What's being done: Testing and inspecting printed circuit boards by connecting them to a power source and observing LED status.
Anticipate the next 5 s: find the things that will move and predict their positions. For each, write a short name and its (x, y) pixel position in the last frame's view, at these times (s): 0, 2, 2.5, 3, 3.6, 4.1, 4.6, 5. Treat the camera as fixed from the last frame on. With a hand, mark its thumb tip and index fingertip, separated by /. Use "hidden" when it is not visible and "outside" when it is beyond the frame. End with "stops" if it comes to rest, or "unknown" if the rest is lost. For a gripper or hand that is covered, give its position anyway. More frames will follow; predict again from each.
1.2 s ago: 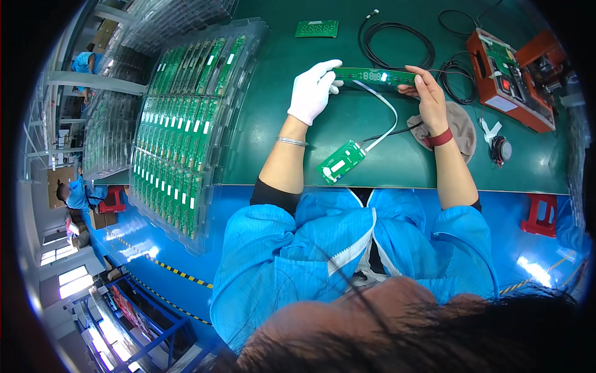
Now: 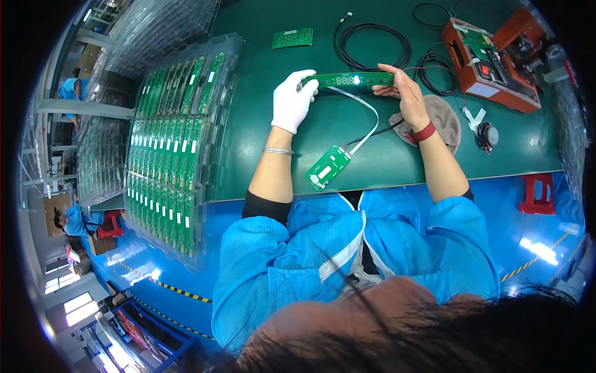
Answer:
left hand: (314, 86)/(315, 76) (323, 94)/(318, 74) (322, 92)/(316, 73) (321, 92)/(314, 72) (321, 92)/(314, 72) (324, 95)/(318, 76) (325, 97)/(317, 77) (332, 100)/(334, 79)
right hand: (398, 73)/(379, 67) (387, 82)/(382, 72) (389, 81)/(381, 71) (392, 80)/(380, 70) (392, 79)/(381, 70) (383, 82)/(382, 69) (382, 79)/(383, 74) (392, 85)/(395, 74)

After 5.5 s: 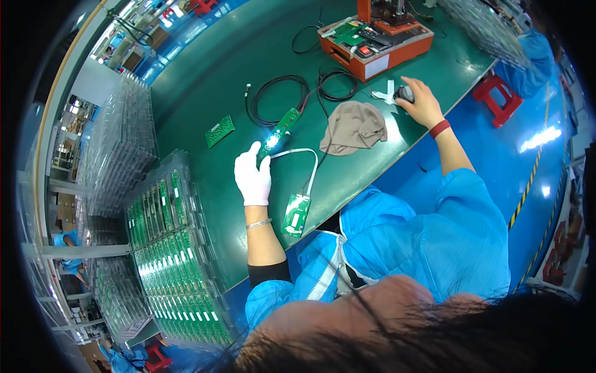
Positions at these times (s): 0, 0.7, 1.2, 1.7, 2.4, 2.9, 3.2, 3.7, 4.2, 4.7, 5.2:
long green LED display circuit board: (278, 132) (283, 136) (276, 135) (277, 134) (278, 133) (278, 134) (279, 133) (281, 132) (281, 132) (282, 136) (269, 140)
right hand: (403, 99)/(405, 79) (408, 104)/(408, 87) (405, 102)/(402, 85) (376, 91)/(374, 72) (391, 33)/outside (345, 40)/(310, 6) (350, 36)/outside (237, 99)/(196, 69) (214, 116)/(176, 71) (160, 160)/(133, 6) (291, 236)/(256, 84)

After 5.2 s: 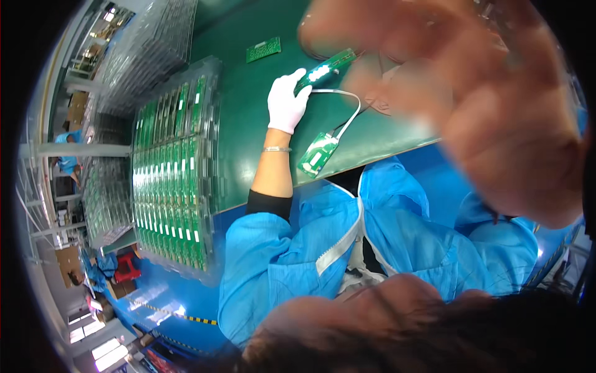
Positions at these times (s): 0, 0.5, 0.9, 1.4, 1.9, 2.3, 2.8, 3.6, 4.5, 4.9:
long green LED display circuit board: (325, 70) (327, 75) (329, 65) (326, 65) (331, 63) (329, 59) (328, 61) (329, 64) (344, 60) (349, 61)
left hand: (317, 90)/(313, 74) (319, 90)/(314, 70) (311, 87)/(306, 69) (307, 86)/(301, 69) (310, 87)/(304, 70) (312, 83)/(306, 65) (312, 86)/(307, 69) (312, 88)/(307, 72) (325, 83)/(325, 67) (331, 86)/(330, 62)

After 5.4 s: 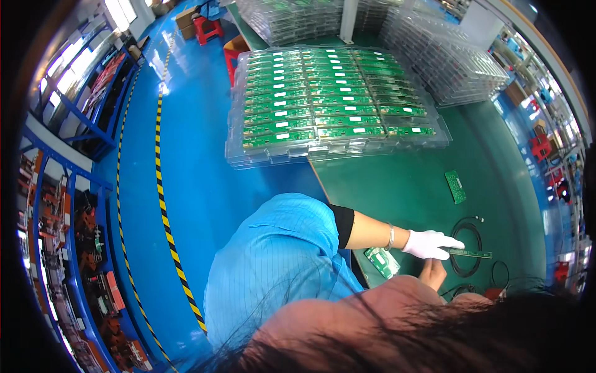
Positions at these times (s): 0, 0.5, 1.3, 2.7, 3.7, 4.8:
long green LED display circuit board: (464, 253) (456, 241) (453, 244) (452, 208) (385, 86) hidden
white ribbon cable: (411, 278) (398, 289) stops
left hand: (444, 251)/(458, 240) (435, 248)/(450, 239) (431, 249)/(448, 239) (433, 217)/(443, 204) (371, 93)/(373, 88) (392, 111)/(394, 110)
right hand: (433, 258)/(431, 255) (423, 252)/(419, 251) (417, 250)/(414, 249) (419, 251)/(417, 250) stops

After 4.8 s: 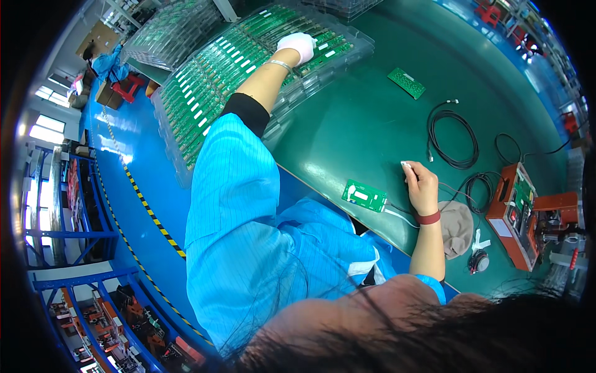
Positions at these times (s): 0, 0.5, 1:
left hand: (307, 50)/(310, 48) (306, 39)/(304, 38) (312, 41)/(300, 39)

